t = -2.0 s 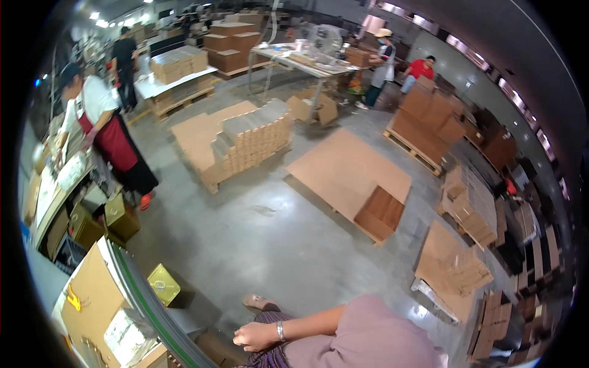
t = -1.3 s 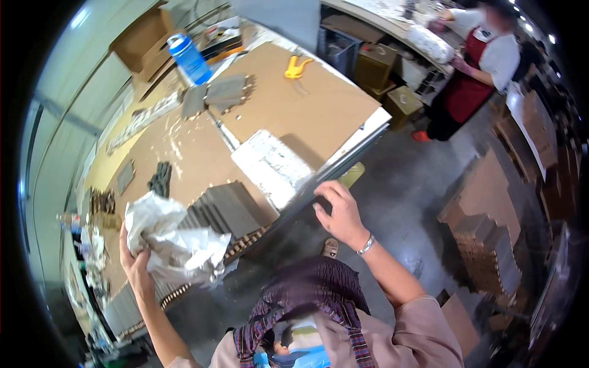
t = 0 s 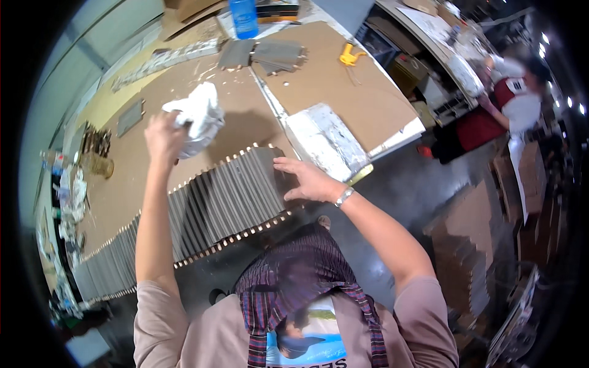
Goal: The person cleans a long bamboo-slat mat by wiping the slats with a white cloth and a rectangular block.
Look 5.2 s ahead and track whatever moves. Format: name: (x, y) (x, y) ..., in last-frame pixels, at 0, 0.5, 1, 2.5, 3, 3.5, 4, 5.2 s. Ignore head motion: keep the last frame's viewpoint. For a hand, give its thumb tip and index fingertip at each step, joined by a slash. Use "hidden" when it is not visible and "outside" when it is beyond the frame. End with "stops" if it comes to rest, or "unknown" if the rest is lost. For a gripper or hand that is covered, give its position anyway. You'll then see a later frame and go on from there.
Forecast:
white cloth: (198, 120) (256, 171) (226, 192) (133, 246) (130, 250) (142, 270) (141, 268) (126, 240)
left hand: (183, 128)/(179, 117) (234, 197)/(236, 176) (209, 228)/(204, 205) (143, 237)/(134, 238) (140, 230)/(134, 232) (145, 260)/(139, 261) (151, 264)/(147, 260) (138, 235)/(130, 233)
right hand: (288, 198)/(276, 165) (273, 171)/(253, 150) (276, 178)/(257, 148) (291, 176)/(266, 143) (293, 176)/(268, 141) (291, 175)/(268, 142) (290, 176)/(267, 142) (306, 161)/(284, 144)

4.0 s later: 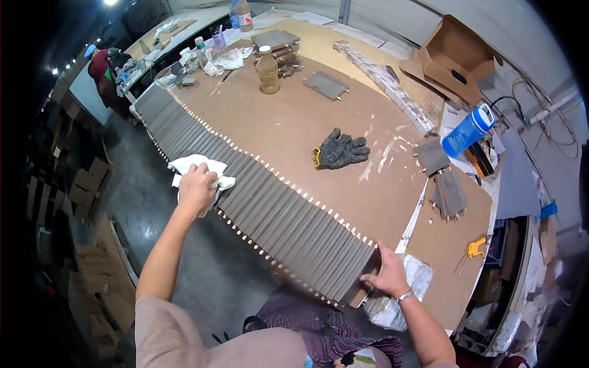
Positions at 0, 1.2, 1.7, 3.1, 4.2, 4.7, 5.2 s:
white cloth: (202, 177) (219, 148) (205, 160) (194, 136) (238, 127) (246, 147) (255, 199)
left hand: (212, 186)/(214, 180) (231, 159)/(229, 151) (215, 173)/(215, 170) (192, 139)/(198, 113) (234, 129)/(245, 125) (241, 155)/(251, 149) (248, 201)/(258, 201)
right hand: (362, 278)/(379, 242) (379, 281)/(385, 256) (379, 270)/(384, 245) (199, 222)/(191, 198) (197, 206)/(197, 187) (197, 204)/(199, 189) (199, 209)/(200, 195)

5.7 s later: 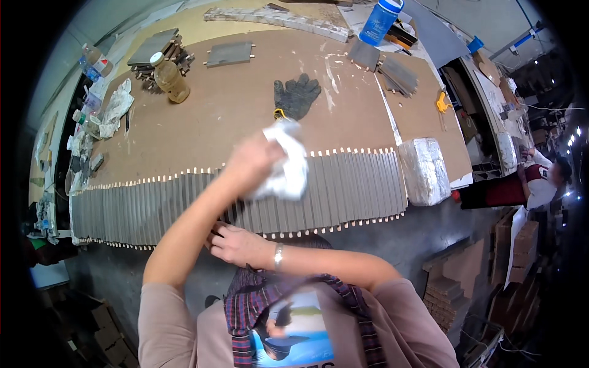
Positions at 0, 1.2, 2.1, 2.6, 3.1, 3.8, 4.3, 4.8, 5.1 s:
white cloth: (283, 164) (233, 215) (238, 220) (341, 179) (370, 188) (369, 188) (369, 188) (359, 192) (358, 191)
small gray rectangular block: (97, 163) (97, 163) (104, 156) (158, 178) (247, 234) (289, 210) (285, 247) (301, 226) (304, 223)
left hand: (274, 168)/(280, 159) (229, 237)/(224, 216) (103, 159)/(99, 155) (153, 194)/(150, 176) (243, 247)/(233, 226) (279, 226)/(275, 204) (277, 256)/(278, 234) (284, 241)/(294, 220) (284, 231)/(298, 211)
right hand: (224, 254)/(212, 243) (245, 218)/(237, 199) (243, 252)/(252, 231) (354, 195)/(358, 175) (377, 198)/(374, 185) (371, 196)/(370, 185) (370, 196)/(369, 184) (361, 199)/(357, 186) (361, 198)/(357, 188)

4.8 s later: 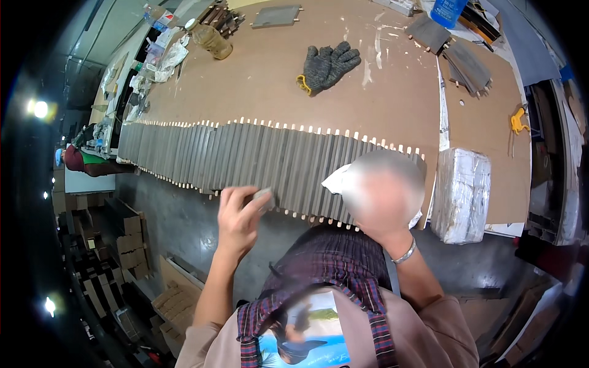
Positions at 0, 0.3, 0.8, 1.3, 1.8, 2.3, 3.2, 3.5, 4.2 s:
white cloth: (354, 187) (355, 185) (353, 187) (354, 185) (356, 186) (354, 186) (356, 183) (355, 184) (302, 107)
small gray rectangular block: (264, 200) (268, 199) (253, 222) (256, 185) (250, 200) (279, 227) (232, 154) (245, 138) (168, 195)
left hand: (253, 209)/(264, 192) (255, 199)/(269, 185) (248, 232)/(252, 214) (244, 200)/(256, 183) (234, 210)/(246, 186) (261, 228)/(275, 205) (231, 166)/(234, 138) (241, 151)/(245, 125) (195, 200)/(180, 182)
right hand: (355, 196)/(354, 179) (356, 196)/(352, 182) (350, 195)/(354, 175) (351, 195)/(353, 175) (351, 193)/(351, 177) (351, 194)/(352, 176) (353, 196)/(352, 179) (353, 195)/(353, 179) (286, 122)/(284, 117)

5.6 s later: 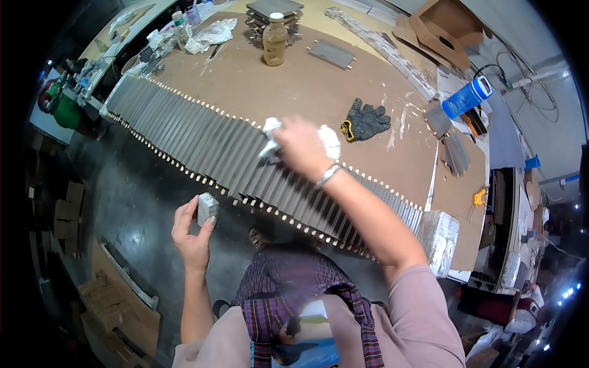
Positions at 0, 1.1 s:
small gray rectangular block: (207, 209) (244, 184)
left hand: (211, 220)/(198, 196) (225, 193)/(245, 178)
right hand: (277, 149)/(276, 144) (291, 156)/(290, 150)

